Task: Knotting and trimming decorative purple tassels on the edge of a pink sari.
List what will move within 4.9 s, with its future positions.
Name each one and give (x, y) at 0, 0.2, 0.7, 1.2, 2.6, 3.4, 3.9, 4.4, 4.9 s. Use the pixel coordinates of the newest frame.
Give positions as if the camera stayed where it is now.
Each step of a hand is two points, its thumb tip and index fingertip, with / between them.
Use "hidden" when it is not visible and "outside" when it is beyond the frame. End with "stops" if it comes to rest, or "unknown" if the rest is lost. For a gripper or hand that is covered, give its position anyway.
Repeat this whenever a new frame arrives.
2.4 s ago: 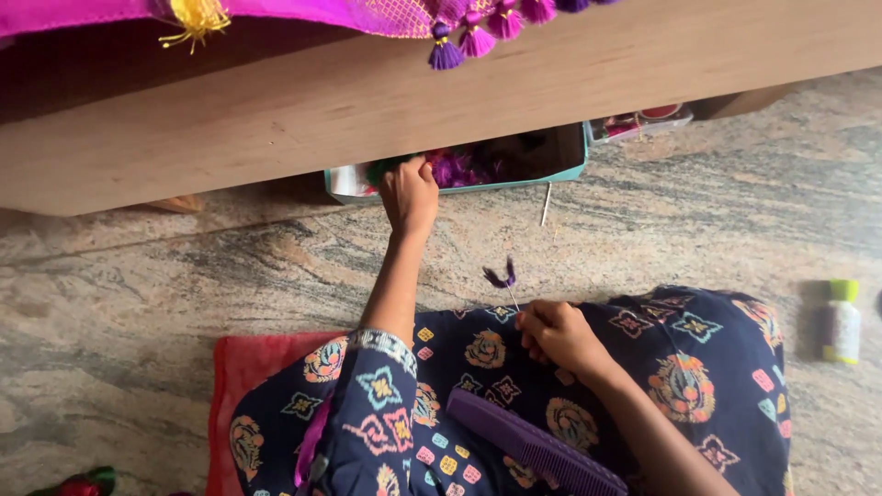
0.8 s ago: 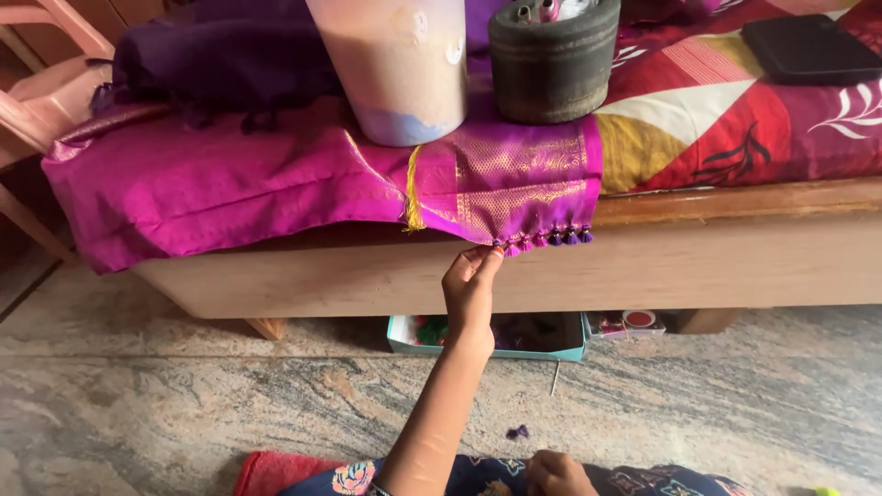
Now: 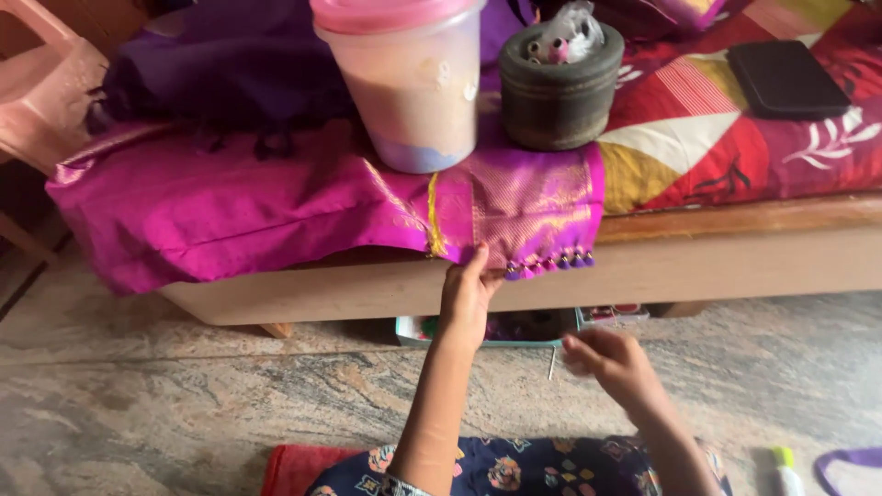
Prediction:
pink sari with gold border and tassels: (338, 207) (333, 212) (318, 210) (319, 207) (317, 204) (321, 203) (315, 203) (330, 200) (328, 203)
left hand: (483, 246)/(497, 248) (488, 263)/(499, 271) (497, 274)/(501, 272) (494, 269)/(497, 267) (486, 259)/(491, 256) (478, 245)/(491, 245) (471, 252)/(485, 252) (519, 260)/(524, 263) (517, 265)/(519, 262)
right hand: (570, 343)/(564, 345) (548, 277)/(538, 270) (527, 267)/(523, 263) (516, 270)/(516, 261) (528, 251)/(526, 251) (516, 279)/(529, 267) (574, 243)/(567, 243) (585, 244)/(583, 242) (541, 260)/(540, 255)

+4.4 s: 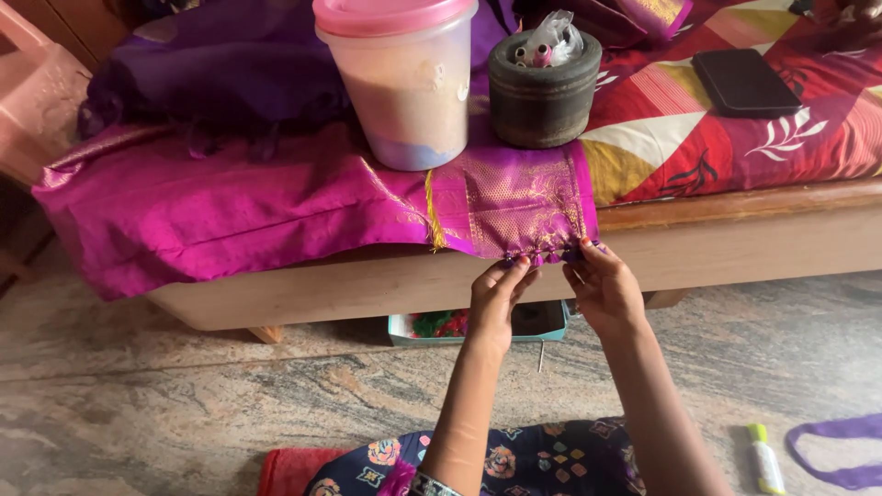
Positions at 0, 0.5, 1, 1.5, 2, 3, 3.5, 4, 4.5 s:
pink sari with gold border and tassels: (328, 204) (325, 208) (317, 207) (308, 206) stops
left hand: (524, 263)/(528, 265) (521, 268)/(522, 264) (533, 259)/(541, 264) (530, 257)/(527, 263) (531, 258)/(530, 254) (541, 262)/(545, 267) (515, 248)/(524, 248) (529, 256)/(538, 254) (476, 287)/(470, 274)
right hand: (588, 245)/(586, 242) (544, 262)/(543, 257) (576, 276)/(580, 271) (581, 247)/(577, 245) (551, 248)/(553, 229) (553, 254)/(550, 241) (555, 272)/(552, 263) (574, 243)/(582, 236) (572, 244)/(562, 233)

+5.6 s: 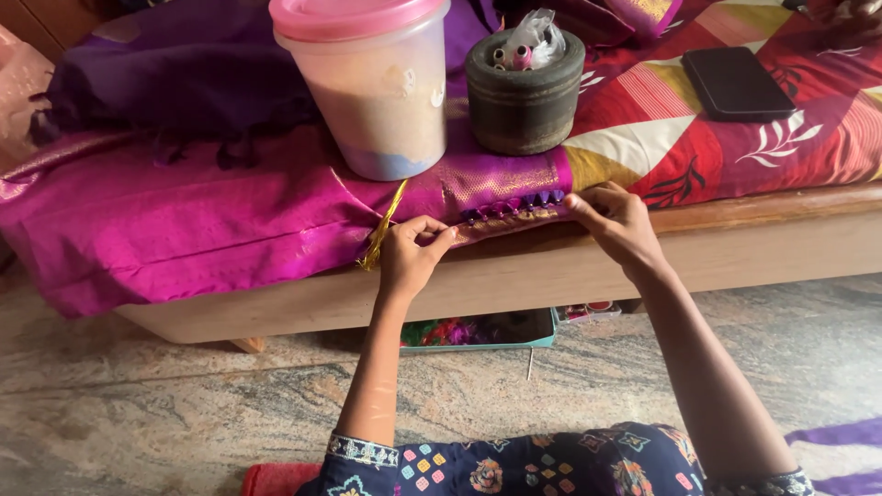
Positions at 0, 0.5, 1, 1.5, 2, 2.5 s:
left hand: (452, 229)/(449, 231) (454, 227)/(451, 228) (454, 230)/(450, 230) (464, 275)/(458, 268) (478, 266)/(479, 263) (478, 268)/(478, 262)
right hand: (568, 202)/(575, 205) (560, 219)/(567, 218) (560, 217)/(567, 218) (581, 208)/(571, 230) (510, 267)/(509, 258) (495, 278)/(501, 261)

